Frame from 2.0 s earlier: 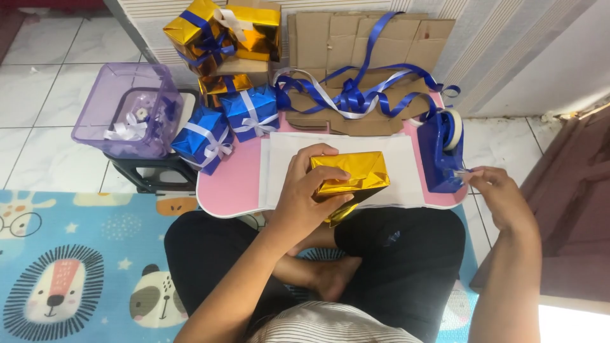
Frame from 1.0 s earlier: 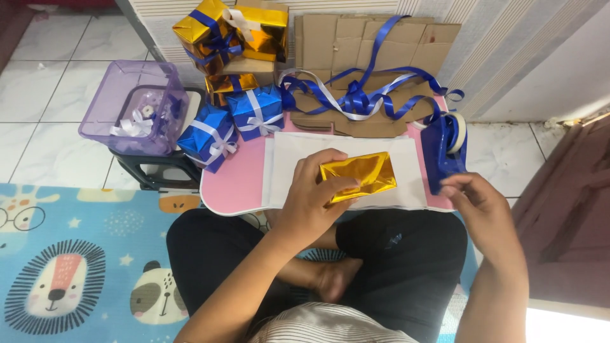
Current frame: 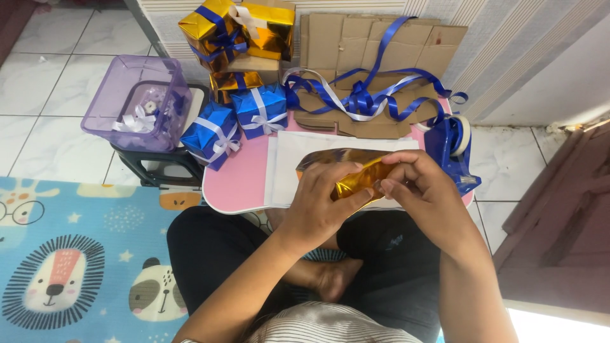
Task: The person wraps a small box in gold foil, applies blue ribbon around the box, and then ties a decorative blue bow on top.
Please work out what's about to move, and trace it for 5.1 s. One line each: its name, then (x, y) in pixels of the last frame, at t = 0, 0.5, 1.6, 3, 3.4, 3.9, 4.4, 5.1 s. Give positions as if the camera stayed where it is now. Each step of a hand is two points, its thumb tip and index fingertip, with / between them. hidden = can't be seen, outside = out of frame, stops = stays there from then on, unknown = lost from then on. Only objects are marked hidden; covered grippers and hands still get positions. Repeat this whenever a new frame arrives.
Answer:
gold foil-wrapped box: (355, 175) (354, 175) (360, 175) (367, 184) (345, 184) (350, 171) (364, 160) (350, 162)
left hand: (365, 196)/(372, 194) (364, 192)/(380, 194) (368, 196)/(376, 195) (366, 206)/(364, 183) (343, 171)/(317, 140) (328, 154)/(325, 154) (338, 172)/(312, 133) (339, 174)/(337, 154)
right hand: (382, 187)/(379, 160) (378, 187)/(379, 161) (388, 194)/(388, 157) (390, 223)/(391, 145) (407, 184)/(420, 141) (322, 216)/(356, 181) (370, 185)/(411, 139) (372, 169)/(369, 154)

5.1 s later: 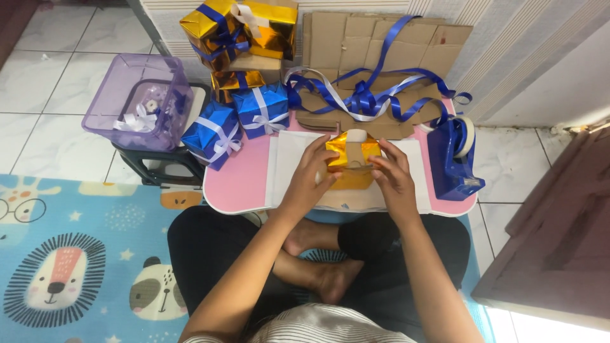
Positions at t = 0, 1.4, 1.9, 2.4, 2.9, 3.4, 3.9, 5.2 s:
left hand: (340, 174)/(339, 154) (345, 164)/(337, 161) (343, 160)/(338, 158) (343, 161)/(338, 155) (340, 162)/(332, 158) (340, 163)/(330, 155) (344, 163)/(341, 139) (344, 163)/(337, 152)
right hand: (374, 170)/(371, 155) (372, 160)/(368, 169) (369, 157)/(366, 164) (368, 158)/(366, 158) (368, 158)/(370, 156) (365, 159)/(376, 152) (364, 161)/(369, 140) (364, 160)/(365, 149)

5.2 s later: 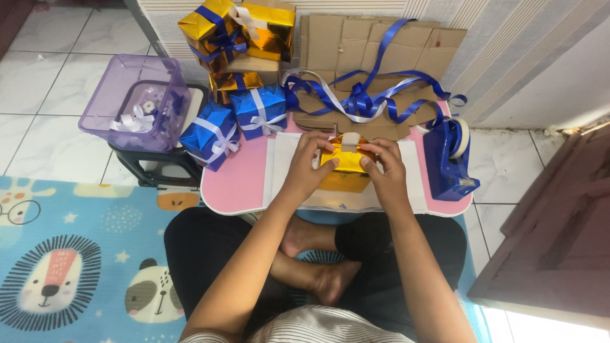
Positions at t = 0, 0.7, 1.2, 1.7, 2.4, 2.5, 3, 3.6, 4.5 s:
left hand: (340, 162)/(333, 151) (338, 162)/(336, 148) (338, 163)/(332, 151) (339, 161)/(336, 140) (341, 166)/(341, 156) (341, 166)/(339, 157) (341, 170)/(343, 159) (343, 177)/(345, 171) (338, 170)/(344, 156)
right hand: (360, 160)/(361, 148) (360, 159)/(360, 149) (360, 159)/(360, 149) (362, 159)/(367, 148) (362, 163)/(364, 158) (360, 164)/(363, 159) (358, 169)/(361, 163) (360, 178)/(358, 169) (362, 169)/(359, 162)

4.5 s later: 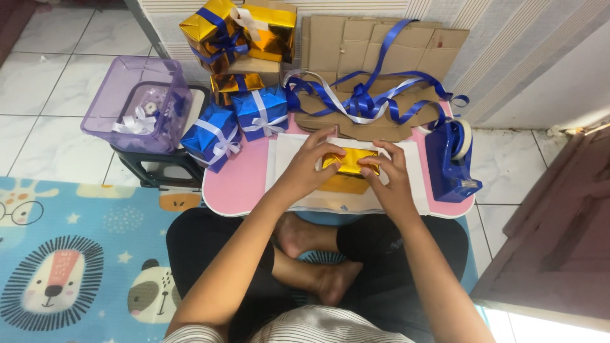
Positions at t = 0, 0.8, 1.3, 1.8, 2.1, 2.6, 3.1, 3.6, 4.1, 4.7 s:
left hand: (340, 169)/(345, 155) (337, 164)/(338, 151) (340, 167)/(337, 159) (339, 171)/(340, 160) (341, 180)/(341, 167) stops
right hand: (363, 168)/(361, 161) (364, 162)/(362, 157) (362, 166)/(359, 164) (360, 170)/(358, 163) (360, 174)/(359, 165) (360, 179)/(361, 165) (474, 175)/(483, 167) (470, 175)/(466, 175) (476, 182)/(474, 182) (472, 195)/(466, 204)

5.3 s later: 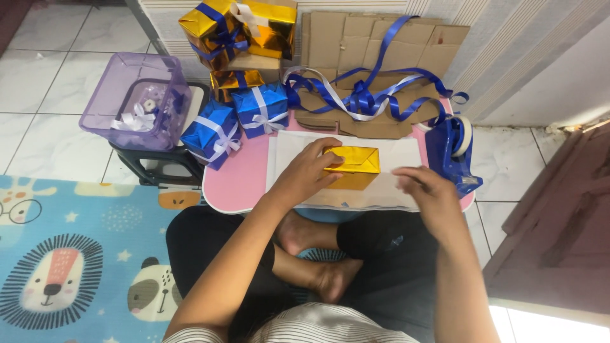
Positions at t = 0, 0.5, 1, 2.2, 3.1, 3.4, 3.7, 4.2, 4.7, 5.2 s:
right hand: (400, 180)/(393, 170) (360, 158)/(359, 135) (359, 163)/(354, 141) (357, 158)/(350, 144) (359, 157)/(359, 138) (359, 165)/(372, 143) (363, 173)/(369, 149) (345, 159)/(351, 136) (351, 161)/(354, 139) (351, 177)/(348, 139)

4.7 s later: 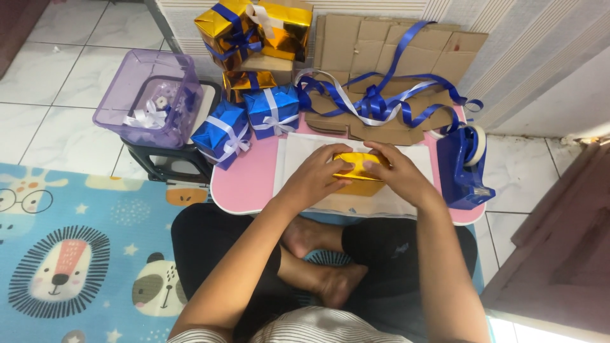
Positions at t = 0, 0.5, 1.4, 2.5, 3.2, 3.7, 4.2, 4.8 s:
gold foil-wrapped box: (359, 171) (359, 172) (361, 170) (353, 168) (367, 156) (357, 172) (354, 163) (347, 157)
left hand: (347, 184)/(350, 170) (348, 184)/(350, 170) (348, 188)/(338, 161) (348, 171)/(328, 153) (348, 171)/(342, 146) (332, 165)/(328, 158) (351, 168)/(320, 146) (342, 157)/(321, 138)
right hand: (362, 166)/(365, 143) (361, 182)/(360, 143) (340, 205)/(351, 177) (374, 163)/(370, 154) (384, 175)/(397, 144) (385, 179)/(385, 174) (372, 176)/(378, 172) (369, 171)/(371, 156)

